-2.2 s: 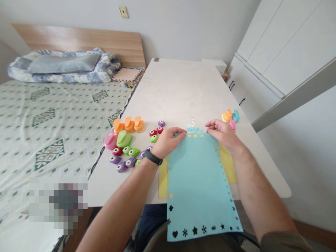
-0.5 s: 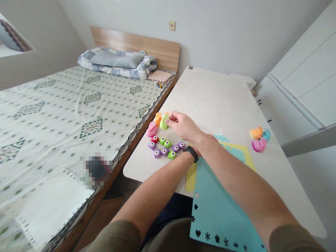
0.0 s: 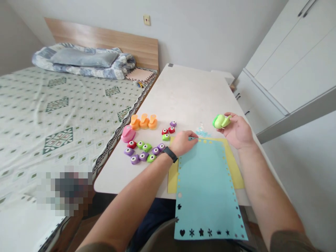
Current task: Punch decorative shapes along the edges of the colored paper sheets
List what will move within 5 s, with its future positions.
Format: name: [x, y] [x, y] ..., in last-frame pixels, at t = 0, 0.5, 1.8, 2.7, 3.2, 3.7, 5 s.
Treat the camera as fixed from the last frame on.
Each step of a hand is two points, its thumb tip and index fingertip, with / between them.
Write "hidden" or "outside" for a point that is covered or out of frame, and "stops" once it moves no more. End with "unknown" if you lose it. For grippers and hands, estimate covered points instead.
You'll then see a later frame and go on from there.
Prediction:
large light green craft punch: [221, 122] hidden [219, 138] [218, 140] [218, 140] [217, 140] [220, 139]

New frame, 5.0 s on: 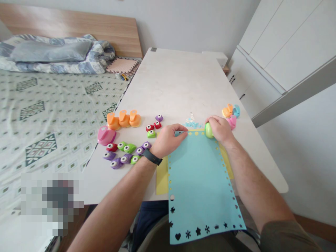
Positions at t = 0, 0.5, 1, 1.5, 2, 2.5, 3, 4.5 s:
right hand: [211, 119]/[206, 125] [208, 121]/[204, 127] [205, 125]/[203, 124] [205, 134]/[204, 127] [204, 134]/[203, 129] [204, 131]/[204, 130] [205, 128]/[204, 128] [206, 127]/[205, 127]

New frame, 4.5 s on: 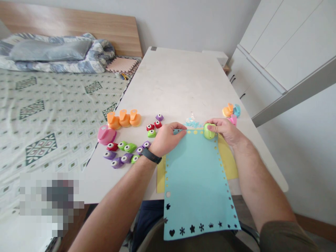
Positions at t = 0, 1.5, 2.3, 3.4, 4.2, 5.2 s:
large light green craft punch: [209, 131] [209, 129] [214, 123] hidden [212, 127] [212, 127]
right hand: [207, 127]/[205, 126] [206, 125]/[206, 125] [215, 115]/[213, 118] unknown

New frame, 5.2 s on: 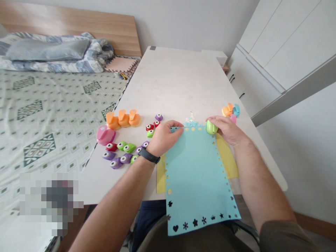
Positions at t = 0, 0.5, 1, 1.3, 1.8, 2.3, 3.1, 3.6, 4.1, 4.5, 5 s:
large light green craft punch: [212, 127] [212, 126] [212, 127] [212, 127] [212, 127] [212, 127] [211, 127] [210, 128] [210, 126] [214, 118] [216, 117]
right hand: [209, 119]/[207, 122] [211, 117]/[210, 123] [210, 118]/[209, 123] [210, 118]/[208, 122] [209, 119]/[208, 123] [210, 119]/[208, 122] [209, 119]/[208, 122] [208, 120]/[208, 123] [209, 117]/[208, 121] [220, 108]/[216, 115] [227, 104]/[216, 112]

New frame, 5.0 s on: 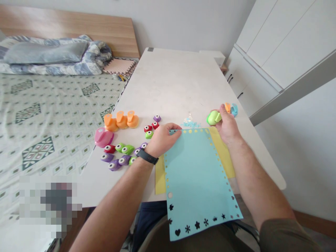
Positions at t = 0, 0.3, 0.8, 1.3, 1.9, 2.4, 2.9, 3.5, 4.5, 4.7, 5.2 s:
light blue paper sheet with punched edges: [197, 177] [197, 178] [197, 181] [196, 181] [196, 182] [195, 183] [196, 182] [195, 183] [196, 184] stops
large light green craft punch: [214, 118] [216, 119] [218, 120] [215, 117] [206, 115] [209, 114] [217, 112] [228, 114] [238, 120] stops
right hand: [223, 105]/[213, 112] [224, 104]/[210, 114] [223, 106]/[209, 115] [224, 103]/[209, 115] [213, 104]/[207, 113] [218, 103]/[212, 112] [223, 103]/[210, 114] [235, 99]/[218, 113] [240, 110]/[239, 119] [234, 112]/[236, 122] [234, 104]/[226, 113]

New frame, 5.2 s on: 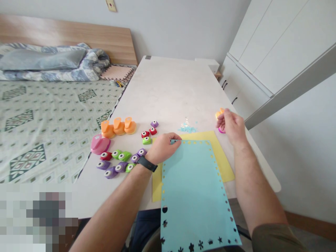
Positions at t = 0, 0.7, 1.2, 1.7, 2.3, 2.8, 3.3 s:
light blue paper sheet with punched edges: [194, 191] [194, 192] [194, 192] [194, 192] [194, 192] [195, 186] [198, 171]
left hand: [180, 142]/[181, 142] [181, 142]/[181, 143] [180, 142]/[181, 142] [180, 142]/[181, 142] [180, 142]/[181, 142] [180, 139]/[180, 138] [178, 131]/[177, 129]
right hand: [227, 110]/[221, 118] [210, 116]/[206, 125] [206, 118]/[200, 126] [207, 118]/[201, 126] [208, 117]/[201, 126] [212, 115]/[205, 124] unknown

